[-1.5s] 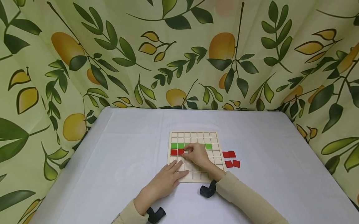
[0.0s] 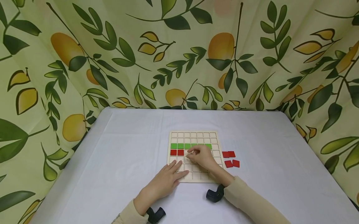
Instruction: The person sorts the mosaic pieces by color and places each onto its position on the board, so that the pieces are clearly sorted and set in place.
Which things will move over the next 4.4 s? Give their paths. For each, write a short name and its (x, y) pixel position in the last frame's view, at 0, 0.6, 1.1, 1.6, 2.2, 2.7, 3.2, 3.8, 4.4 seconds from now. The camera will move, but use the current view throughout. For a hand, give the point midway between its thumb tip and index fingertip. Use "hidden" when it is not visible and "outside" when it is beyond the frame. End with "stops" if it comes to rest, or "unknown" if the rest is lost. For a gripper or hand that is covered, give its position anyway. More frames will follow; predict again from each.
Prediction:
right hand: (189, 156) (196, 157) (203, 157) (212, 157) (218, 158) (224, 159) (230, 160) (237, 163) (239, 166)

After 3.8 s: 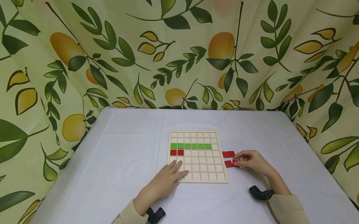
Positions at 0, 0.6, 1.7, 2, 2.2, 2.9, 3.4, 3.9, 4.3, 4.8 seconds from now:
red square tile: (236, 163) (235, 163) (236, 162) (236, 161) (235, 161) (231, 157) (227, 156) (223, 155) (220, 154) (216, 154)
right hand: (237, 163) (239, 166) (240, 165) (240, 163) (240, 162) (236, 160) (232, 158) (227, 158) (224, 157) (221, 156)

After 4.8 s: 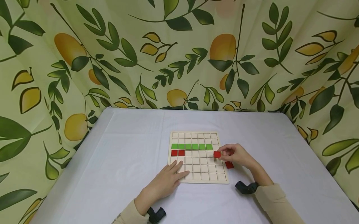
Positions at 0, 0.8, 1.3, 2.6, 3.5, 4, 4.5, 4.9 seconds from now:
red square tile: (217, 154) (211, 154) (207, 153) (197, 155) (192, 154) (190, 153) stops
right hand: (222, 157) (215, 157) (210, 156) (200, 158) (195, 156) (193, 155) stops

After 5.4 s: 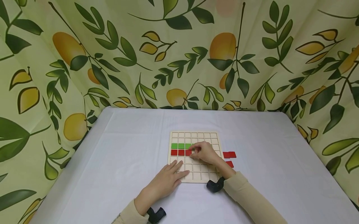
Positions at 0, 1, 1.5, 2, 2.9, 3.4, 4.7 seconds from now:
right hand: (190, 154) (194, 157) (199, 158) (206, 158) (223, 159) (228, 161) (234, 166)

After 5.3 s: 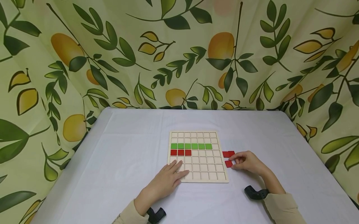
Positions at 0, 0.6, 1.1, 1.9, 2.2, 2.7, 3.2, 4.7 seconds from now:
red square tile: (228, 164) (228, 163) (228, 161) (223, 158) (221, 158) (216, 157) (212, 155) (202, 153)
right hand: (233, 166) (233, 165) (233, 164) (228, 160) (226, 160) (221, 159) (216, 158) (206, 155)

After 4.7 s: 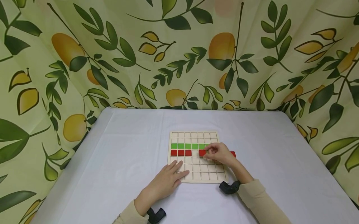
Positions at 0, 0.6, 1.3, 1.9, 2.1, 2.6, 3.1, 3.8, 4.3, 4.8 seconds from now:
red square tile: (203, 153) (199, 152) (197, 153) stops
right hand: (206, 155) (203, 155) (200, 155) (199, 155) (199, 155) (198, 155) (199, 155) (200, 156) (205, 158) (213, 157)

